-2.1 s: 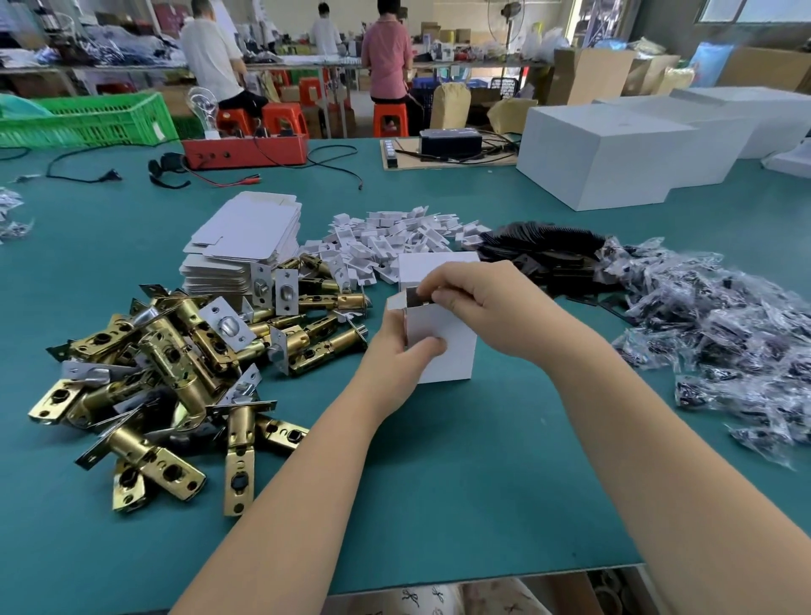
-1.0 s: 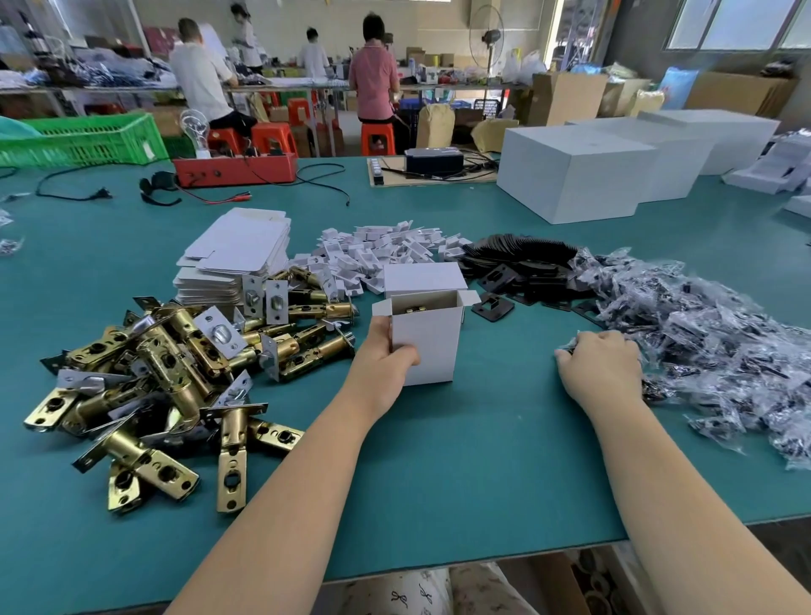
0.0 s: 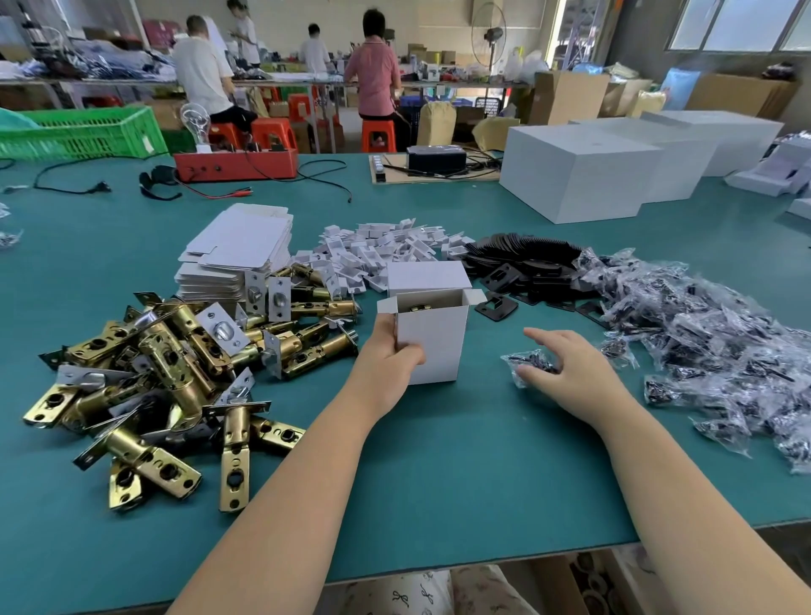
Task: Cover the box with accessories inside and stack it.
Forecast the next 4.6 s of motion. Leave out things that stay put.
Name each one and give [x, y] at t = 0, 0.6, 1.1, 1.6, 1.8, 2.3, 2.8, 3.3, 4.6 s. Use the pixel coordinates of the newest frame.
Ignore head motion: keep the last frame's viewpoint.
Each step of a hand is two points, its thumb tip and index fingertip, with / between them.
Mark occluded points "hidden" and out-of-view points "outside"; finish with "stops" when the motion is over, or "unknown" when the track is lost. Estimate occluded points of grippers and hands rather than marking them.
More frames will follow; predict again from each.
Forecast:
small clear bag of screws: [531, 364] [518, 360] [470, 249] [433, 301] hidden hidden hidden hidden hidden
left hand: [415, 352]/[416, 327] [416, 353]/[416, 329] [417, 356]/[418, 330] [419, 355]/[419, 331] [419, 352]/[417, 332] [421, 324]/[410, 279] [385, 276]/[403, 254] [412, 302]/[420, 270] [410, 285]/[426, 277]
right hand: [517, 366]/[521, 330] [514, 360]/[509, 344] [469, 230]/[463, 225] [453, 281]/[445, 294] [433, 289]/[444, 314] [471, 302]/[488, 275] [466, 324]/[461, 287] [464, 295]/[467, 253] [450, 292]/[439, 283]

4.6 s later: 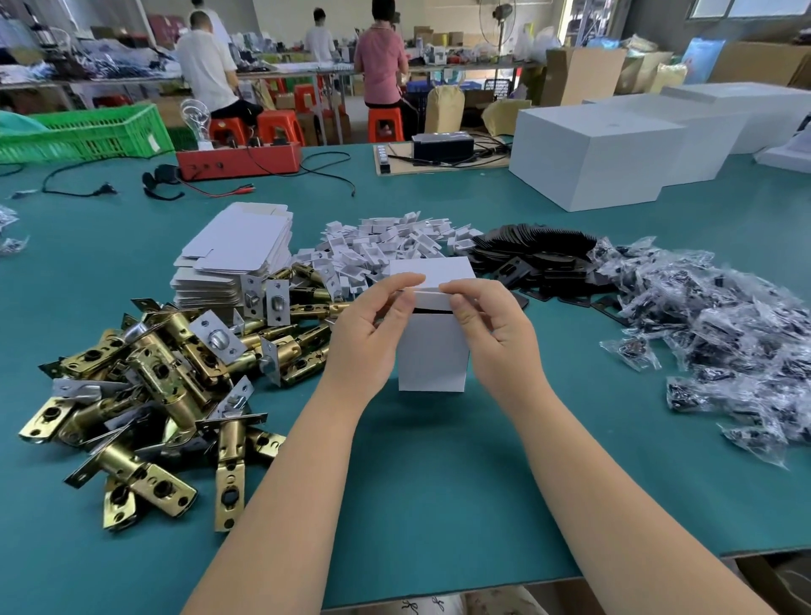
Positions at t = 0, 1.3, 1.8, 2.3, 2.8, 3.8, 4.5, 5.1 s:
small white box with accessories: [432, 344] [435, 343] [412, 292] [427, 242] [427, 257] [435, 270] [488, 286] [505, 277]
stack of closed white boxes: [433, 269] [433, 269] [433, 269] [433, 269] [429, 297] [441, 312] [499, 334] [513, 323]
left hand: [411, 288]/[427, 279] [410, 326]/[410, 289] [386, 290]/[369, 273] [391, 259]/[377, 237] [405, 282]/[389, 253] [415, 303]/[407, 277] [472, 325]/[443, 294] [487, 317]/[458, 286]
right hand: [454, 294]/[441, 285] [428, 345]/[474, 285] [428, 334]/[453, 283] [462, 247]/[474, 231] [475, 243]/[472, 256] [481, 266]/[461, 264] [539, 277]/[515, 273] [553, 268]/[521, 270]

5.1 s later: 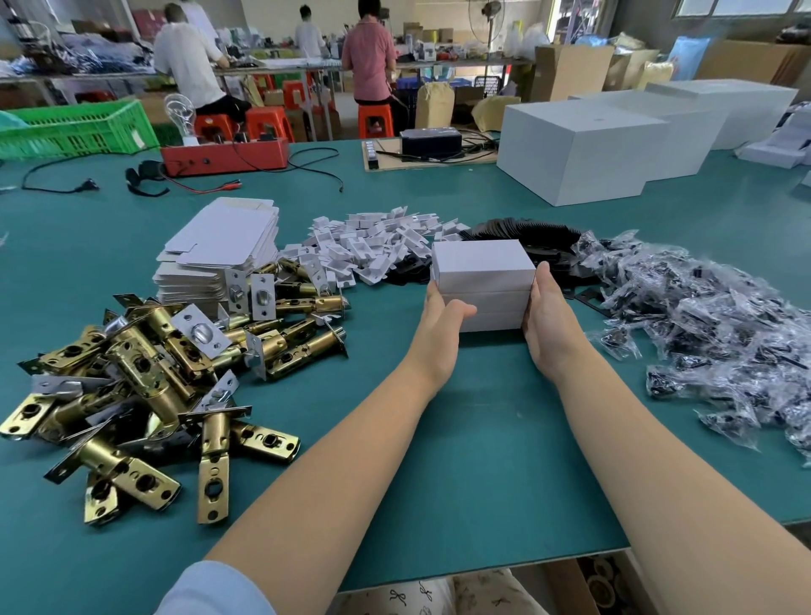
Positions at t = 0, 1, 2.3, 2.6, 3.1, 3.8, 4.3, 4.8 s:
white folding carton: [222, 230] [222, 222] [439, 310] [441, 312] [464, 290] [441, 284] [429, 299] [443, 317]
left hand: [471, 309]/[443, 280] [247, 272]/[237, 259] [418, 359]/[404, 311] [425, 366]/[423, 334] [445, 346]/[445, 318] [422, 350]/[426, 311] [424, 330]/[428, 333] [431, 345]/[440, 346]
right hand: [537, 261]/[506, 263] [418, 367]/[412, 359] [468, 317]/[458, 311] [460, 325]/[463, 288] [463, 317]/[482, 281] [479, 341]/[486, 265] [464, 308]/[463, 289] [473, 306]/[475, 321]

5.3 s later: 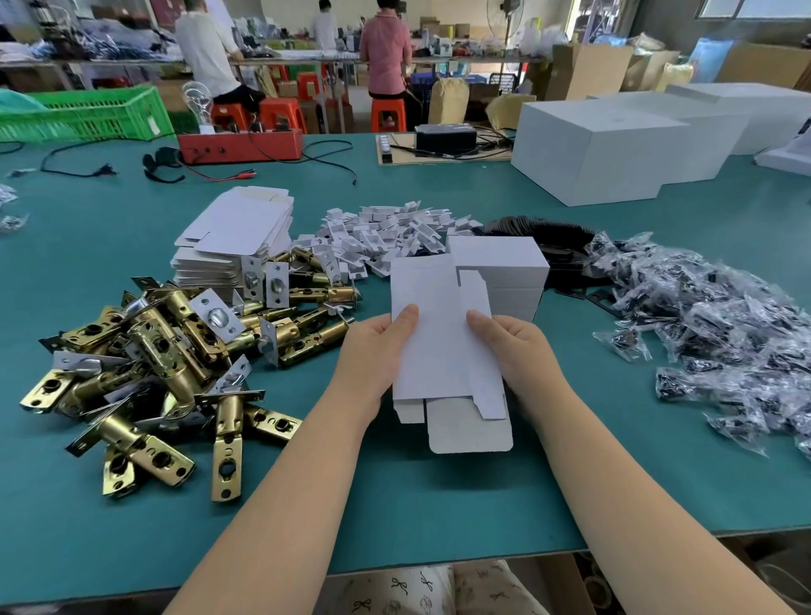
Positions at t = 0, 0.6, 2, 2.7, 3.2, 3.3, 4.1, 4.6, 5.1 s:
white folding carton: [446, 346] [457, 356] [462, 365] [476, 364] [465, 389] [467, 393] [482, 414] [451, 292] [447, 298]
left hand: [414, 307]/[429, 332] [422, 312]/[427, 346] [423, 313]/[448, 309] [441, 315]/[407, 277] [426, 314]/[423, 317] [425, 313]/[421, 322] [433, 335]/[453, 337] [389, 305]/[373, 273] [395, 328]/[394, 274]
right hand: [466, 312]/[460, 337] [482, 302]/[462, 323] [467, 319]/[457, 309] [483, 300]/[463, 316] [460, 323]/[453, 314] [459, 324]/[452, 320] [452, 340]/[454, 342] [476, 325]/[461, 312] [486, 305]/[481, 308]

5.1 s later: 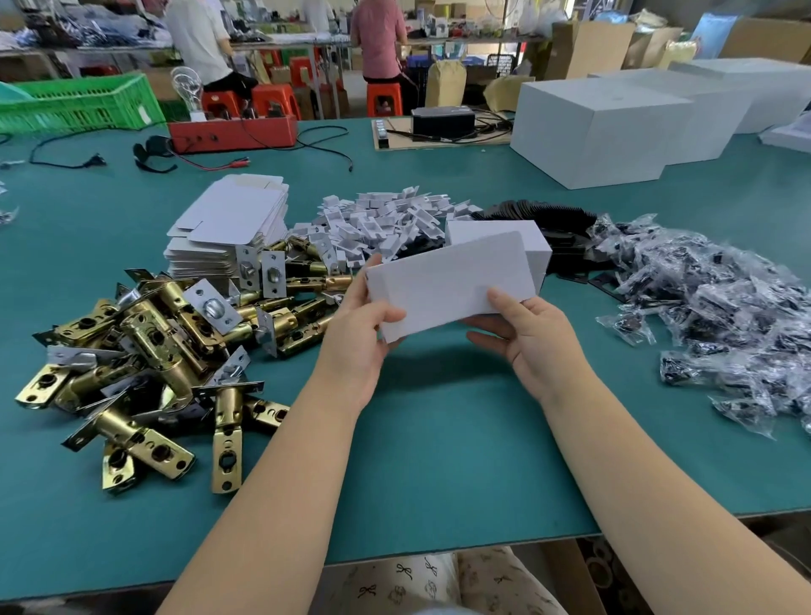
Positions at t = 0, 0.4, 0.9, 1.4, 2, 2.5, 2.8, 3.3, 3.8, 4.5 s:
white folding carton: [447, 285] [451, 288] [444, 285] [434, 284] [425, 296] [429, 304] [433, 301] [450, 296] [439, 310] [448, 311]
left hand: [395, 316]/[393, 261] [366, 263]/[383, 254] [351, 265]/[381, 259] [346, 269]/[370, 266] [379, 300]/[386, 305] [399, 316]/[420, 334] [402, 310]/[423, 328] [442, 296]/[417, 254] [423, 321]/[415, 244] [412, 290]/[408, 257]
right hand: [487, 292]/[482, 295] [488, 296]/[483, 291] [483, 296]/[476, 292] [472, 299]/[461, 295] [440, 337]/[468, 267] [445, 324]/[480, 257] [444, 329]/[480, 259] [453, 313]/[502, 259] [447, 314]/[483, 276] [452, 306]/[491, 286]

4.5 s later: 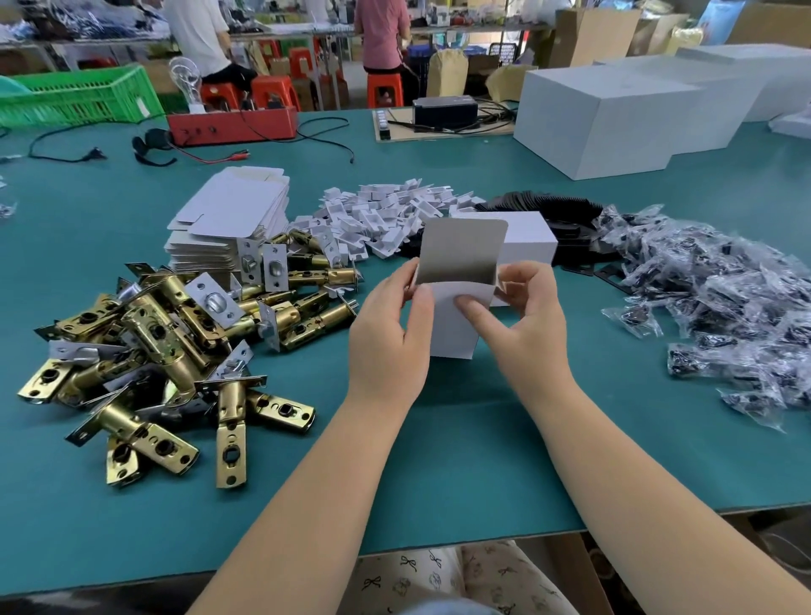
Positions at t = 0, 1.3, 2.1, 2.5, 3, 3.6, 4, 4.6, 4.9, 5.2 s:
white folding carton: [454, 304] [444, 319] [441, 319] [442, 318] stops
brass door latch: [290, 313] [290, 313] [335, 253] [378, 194] [444, 232] [426, 228] [467, 233] [427, 265] hidden hidden
left hand: [417, 283]/[413, 249] [409, 260]/[433, 291] [297, 287]/[292, 291] [373, 158]/[382, 133] [435, 216]/[448, 195] [426, 195]/[435, 177] [464, 200]/[476, 187] [430, 270]/[434, 264] [392, 220]/[402, 214] [377, 239]/[364, 228]
right hand: [457, 299]/[498, 278] [432, 303]/[459, 270] [434, 304]/[457, 269] [433, 301]/[457, 266] [435, 294]/[460, 253] [437, 295]/[460, 260] [443, 293]/[465, 261] [438, 301]/[459, 264] stops

